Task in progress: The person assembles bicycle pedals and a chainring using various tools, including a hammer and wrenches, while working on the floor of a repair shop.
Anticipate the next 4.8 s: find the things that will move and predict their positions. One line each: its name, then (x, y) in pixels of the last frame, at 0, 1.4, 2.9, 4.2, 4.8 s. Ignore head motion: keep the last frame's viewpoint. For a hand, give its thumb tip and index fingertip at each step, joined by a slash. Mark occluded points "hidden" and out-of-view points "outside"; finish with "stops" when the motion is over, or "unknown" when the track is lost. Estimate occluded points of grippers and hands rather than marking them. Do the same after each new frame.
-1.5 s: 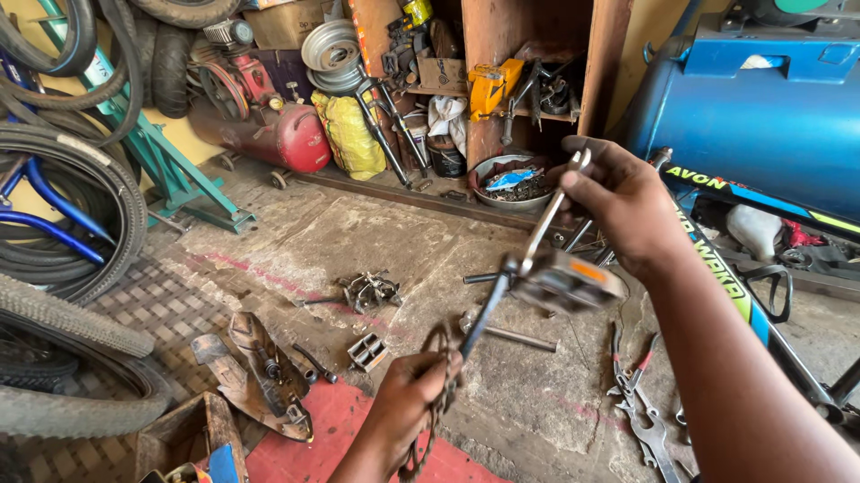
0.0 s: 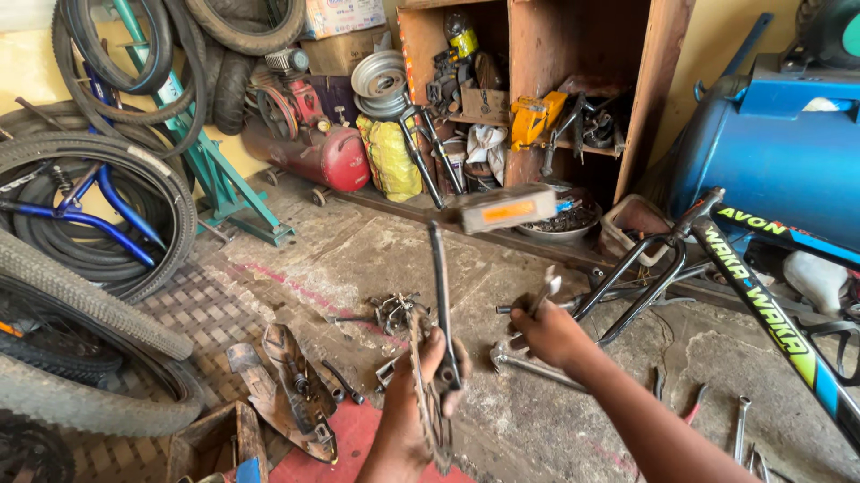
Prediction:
crank arm with chainring: (437, 369) (572, 307) (573, 328) (545, 365) (424, 363)
bicycle pedal with orange reflector: (508, 211) (518, 191) (496, 207) hidden hidden
silver open-end wrench: (544, 294) (595, 269) (564, 307) (538, 337) (521, 282)
left hand: (437, 337)/(458, 358) (510, 243)/(518, 247) (499, 266)/(496, 263) (525, 346)/(518, 336) (401, 338)/(408, 344)
right hand: (508, 309)/(508, 322) (552, 294)/(548, 298) (555, 312)/(543, 289) (540, 323)/(544, 309) (493, 314)/(494, 324)

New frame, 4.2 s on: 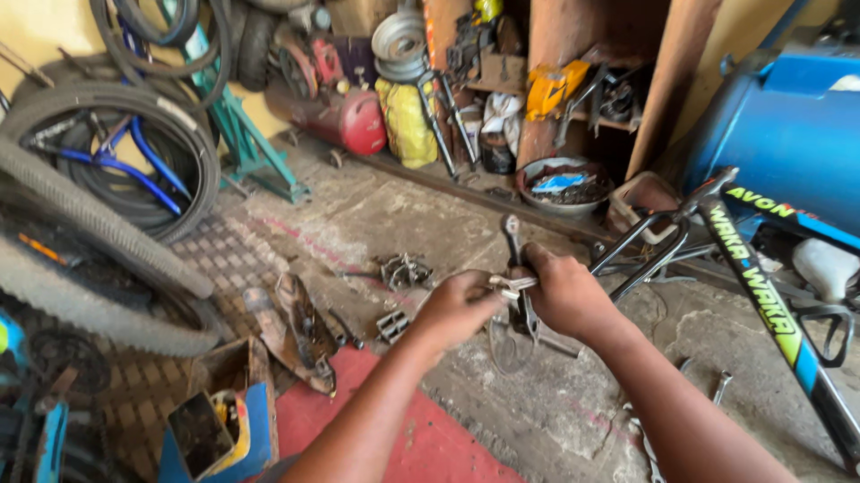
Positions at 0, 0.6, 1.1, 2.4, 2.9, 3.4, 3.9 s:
crank arm with chainring: (517, 309) (411, 303) (360, 297) (387, 316) (392, 312) (399, 323) (399, 323)
bicycle pedal with orange reflector: hidden hidden (461, 268) (461, 292) (399, 314) hidden hidden
silver open-end wrench: (515, 284) (506, 236) (472, 332) (467, 343) (467, 343) (467, 343) hidden
left hand: (503, 292)/(500, 286) (393, 281)/(399, 288) (365, 305)/(367, 307) (383, 315)/(385, 315) (385, 320)/(376, 311) (445, 281)/(440, 280) (554, 249)/(550, 237)
right hand: (518, 272)/(524, 261) (479, 265)/(481, 276) (476, 334)/(479, 340) (452, 307)/(452, 303) (416, 296)/(407, 289) (475, 261)/(475, 248) (625, 253)/(631, 230)

